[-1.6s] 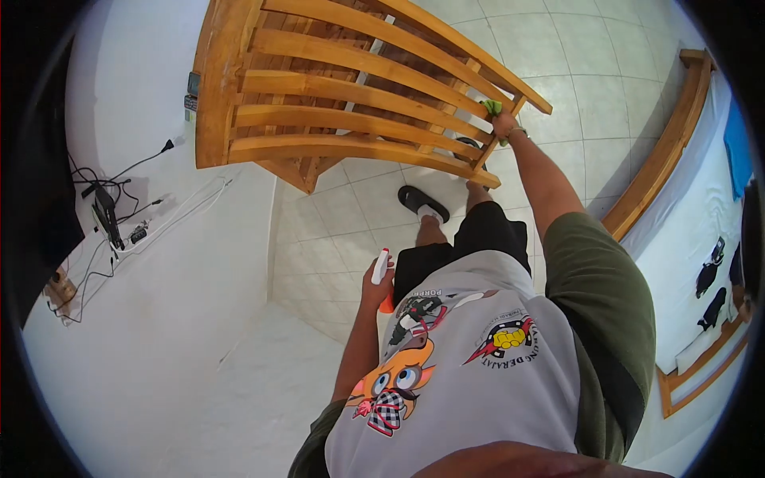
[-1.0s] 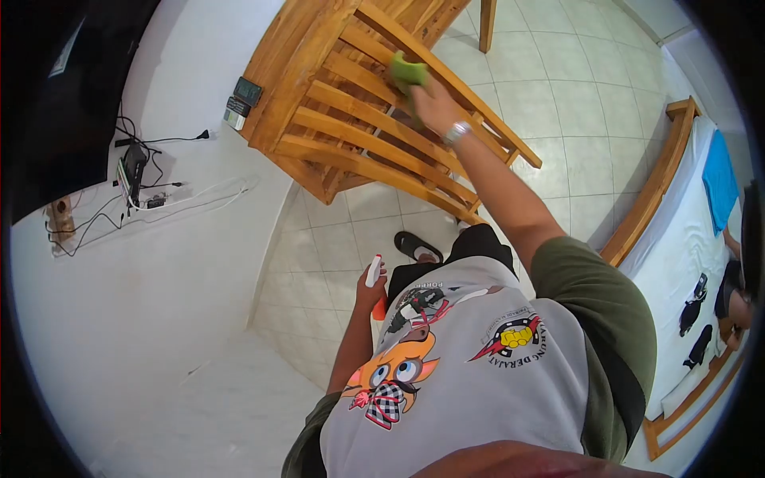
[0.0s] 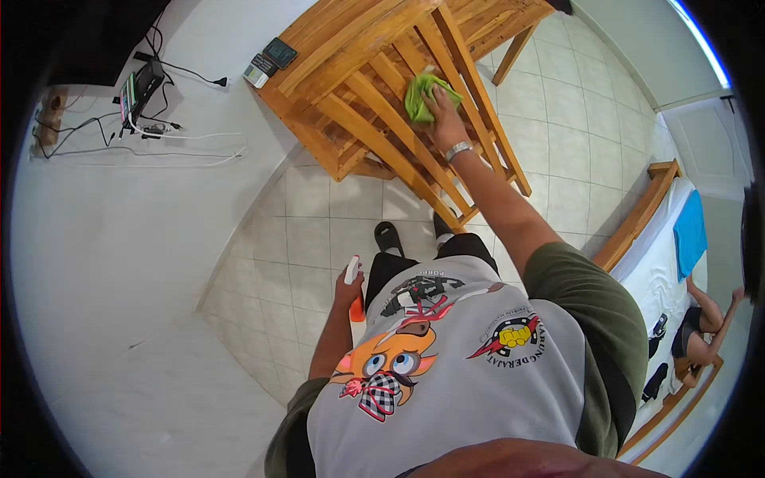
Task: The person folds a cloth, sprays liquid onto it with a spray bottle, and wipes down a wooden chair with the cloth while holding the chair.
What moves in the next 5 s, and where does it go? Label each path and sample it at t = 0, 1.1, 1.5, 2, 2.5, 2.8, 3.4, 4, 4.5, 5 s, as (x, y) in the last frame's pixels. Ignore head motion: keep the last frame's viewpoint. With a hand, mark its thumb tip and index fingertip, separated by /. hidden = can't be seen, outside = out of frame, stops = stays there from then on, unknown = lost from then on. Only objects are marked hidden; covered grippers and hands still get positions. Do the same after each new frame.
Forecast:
green cloth: (426, 96) (461, 279) (465, 289) (445, 248) (460, 256) (448, 255) (491, 168) (420, 11) outside (350, 31)
orange spray bottle with white nozzle: (355, 295) (304, 125) (312, 129) (312, 129) (312, 129) (312, 129) (312, 129) (312, 129) (310, 125) (303, 118)
left hand: (361, 273)/(360, 265) (304, 115)/(293, 106) (280, 221)/(291, 224) (142, 423)/(163, 444) (129, 394)/(144, 410) (130, 375)/(143, 389) (329, 170)/(346, 183) (310, 160)/(289, 154) (321, 125)/(291, 100) (304, 101)/(296, 78)
right hand: (434, 116)/(432, 93) (464, 279)/(468, 275) (468, 287)/(472, 285) (450, 248)/(456, 245) (457, 264)/(462, 263) (452, 260)/(456, 256) (498, 168)/(500, 160) (399, 29)/(415, 6) outside (333, 56)/(349, 26)

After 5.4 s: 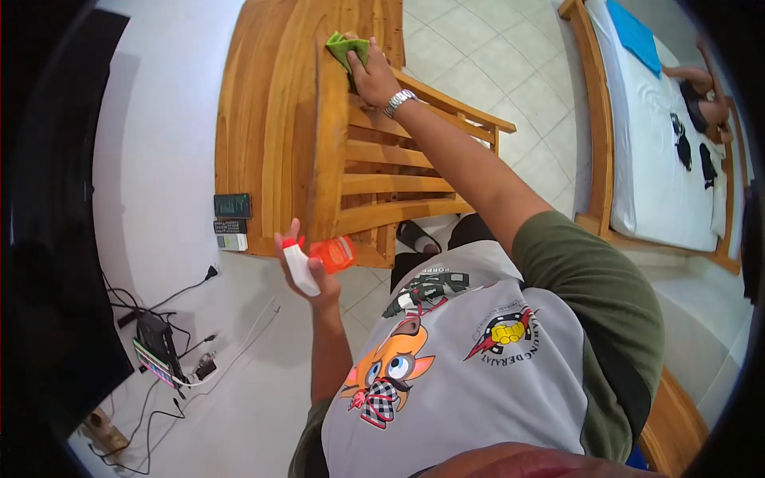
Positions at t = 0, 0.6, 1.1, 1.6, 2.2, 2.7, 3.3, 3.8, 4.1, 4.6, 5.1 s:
green cloth: (348, 53) (438, 93) (461, 100) (487, 109) (503, 119) (480, 108) (508, 127) (498, 149) (507, 203) (510, 235) (513, 245)
orange spray bottle with white nozzle: (325, 257) (368, 233) (364, 235) (358, 241) (355, 243) (352, 247) (348, 253) (355, 241) (354, 241) (414, 298) (449, 296)
left hand: (314, 260)/(276, 231) (329, 214)/(305, 197) (325, 212)/(304, 192) (320, 211)/(300, 195) (324, 207)/(300, 194) (321, 211)/(299, 195) (322, 210)/(295, 199) (333, 207)/(309, 189) (327, 225)/(305, 198) (431, 285)/(433, 255) (483, 276)/(485, 270)
right hand: (350, 55)/(350, 35) (442, 89)/(437, 83) (443, 99)/(446, 87) (479, 110)/(482, 102) (500, 115)/(505, 121) (478, 108)/(478, 106) (504, 120)/(508, 126) (495, 153)/(496, 149) (512, 187)/(512, 192) (525, 235)/(513, 227) (534, 240)/(516, 231)

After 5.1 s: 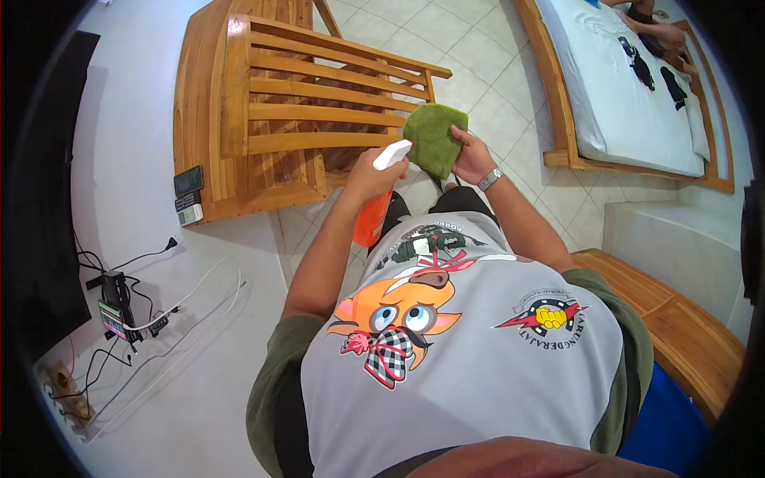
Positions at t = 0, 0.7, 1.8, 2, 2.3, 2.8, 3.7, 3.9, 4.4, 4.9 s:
green cloth: (434, 139) (448, 144) (475, 161) (474, 159) (470, 140) (473, 98) (426, 63) (426, 67) (423, 69) (422, 76)
orange spray bottle with white nozzle: (375, 203) (358, 185) (261, 185) (260, 183) (261, 185) (249, 190) stops
left hand: (401, 168)/(404, 164) (359, 173)/(356, 158) (240, 166)/(223, 180) (253, 166)/(226, 184) (284, 169)/(265, 187) (283, 170)/(274, 190) (238, 69)/(211, 87) (234, 70)/(210, 90) stops
right hand: (453, 127)/(434, 126) (464, 130)/(448, 130) (484, 151)/(478, 152) (482, 149)/(476, 150) (480, 130)/(475, 132) (471, 89)/(466, 93) (426, 70)/(416, 67) (426, 78)/(416, 73) stops

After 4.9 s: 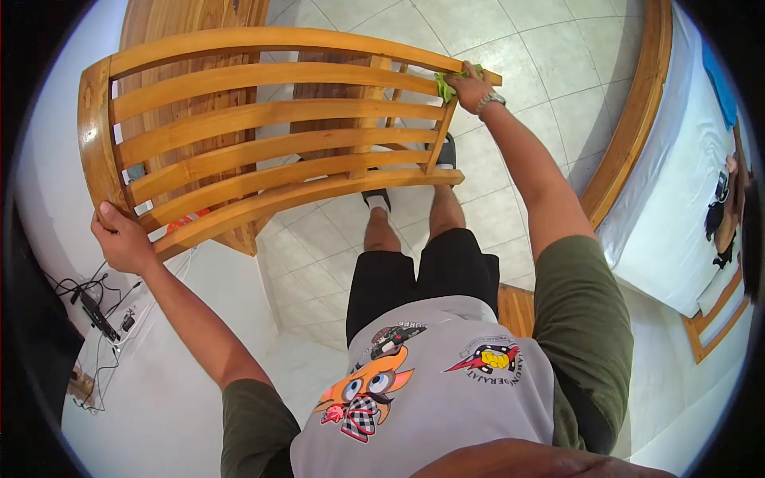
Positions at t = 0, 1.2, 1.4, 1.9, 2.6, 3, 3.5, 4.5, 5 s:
green cloth: (451, 85) (453, 87) (450, 88) (489, 96) (454, 83) (449, 81) (445, 107) (450, 103) (479, 127)
right hand: (463, 89)/(444, 77) (457, 95)/(446, 77) (453, 90)/(445, 81) (492, 94)/(491, 88) (455, 94)/(453, 82) (450, 88)/(455, 81) (445, 124)/(436, 106) (451, 108)/(447, 105) (485, 125)/(483, 123)

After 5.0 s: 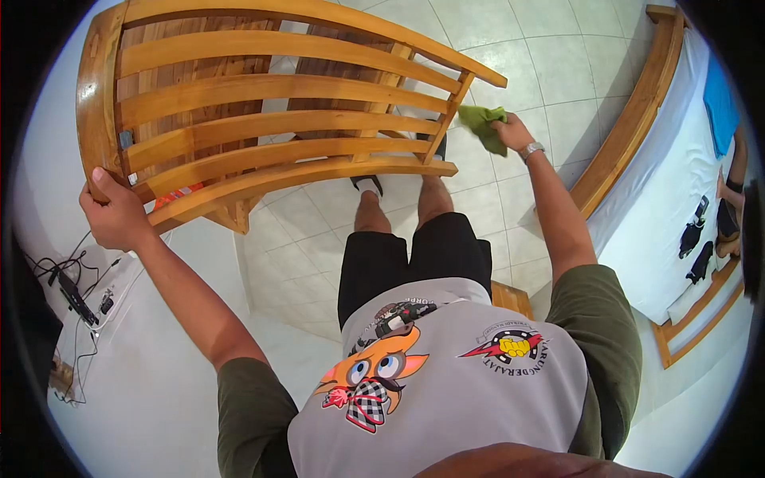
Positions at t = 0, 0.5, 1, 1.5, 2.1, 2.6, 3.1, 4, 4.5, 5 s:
green cloth: (483, 125) (443, 100) (452, 105) (459, 113) (449, 97) (479, 107) (450, 113) (431, 122) stops
right hand: (490, 125)/(487, 122) (446, 109)/(446, 96) (454, 111)/(459, 107) (464, 117)/(468, 116) (454, 107)/(443, 92) (493, 115)/(483, 102) (454, 125)/(448, 101) (435, 137)/(431, 114) (441, 139)/(437, 121) (435, 134)/(434, 120)

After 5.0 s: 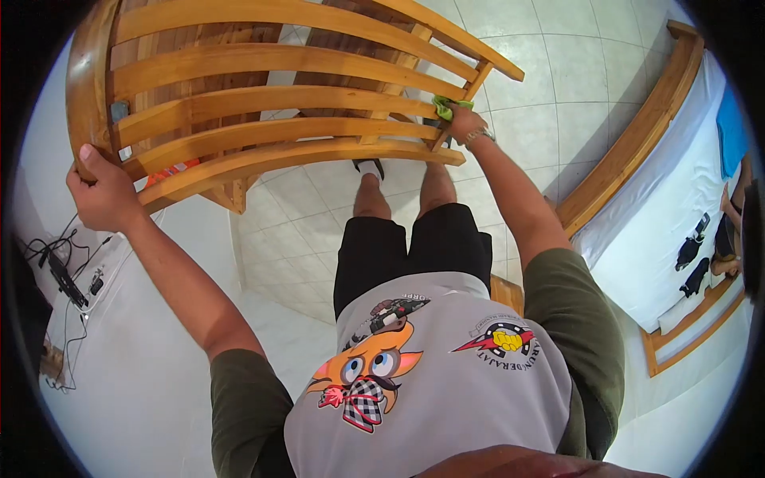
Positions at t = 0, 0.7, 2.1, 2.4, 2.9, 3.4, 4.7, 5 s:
green cloth: (446, 109) (473, 127) (459, 118) (449, 112) (455, 136) (439, 140) (425, 141) (436, 129)
left hand: (88, 140)/(87, 158) (87, 140)/(87, 157) (89, 140)/(86, 158) (89, 140)/(87, 158) (90, 142)/(89, 157) (92, 139)/(89, 156) (94, 184)/(76, 167) (94, 183)/(76, 162)
right hand: (447, 122)/(447, 107) (479, 131)/(476, 116) (462, 129)/(460, 111) (449, 128)/(451, 103) (461, 152)/(457, 134) (449, 142)/(439, 123) (429, 145)/(437, 136) (427, 138)/(432, 132)

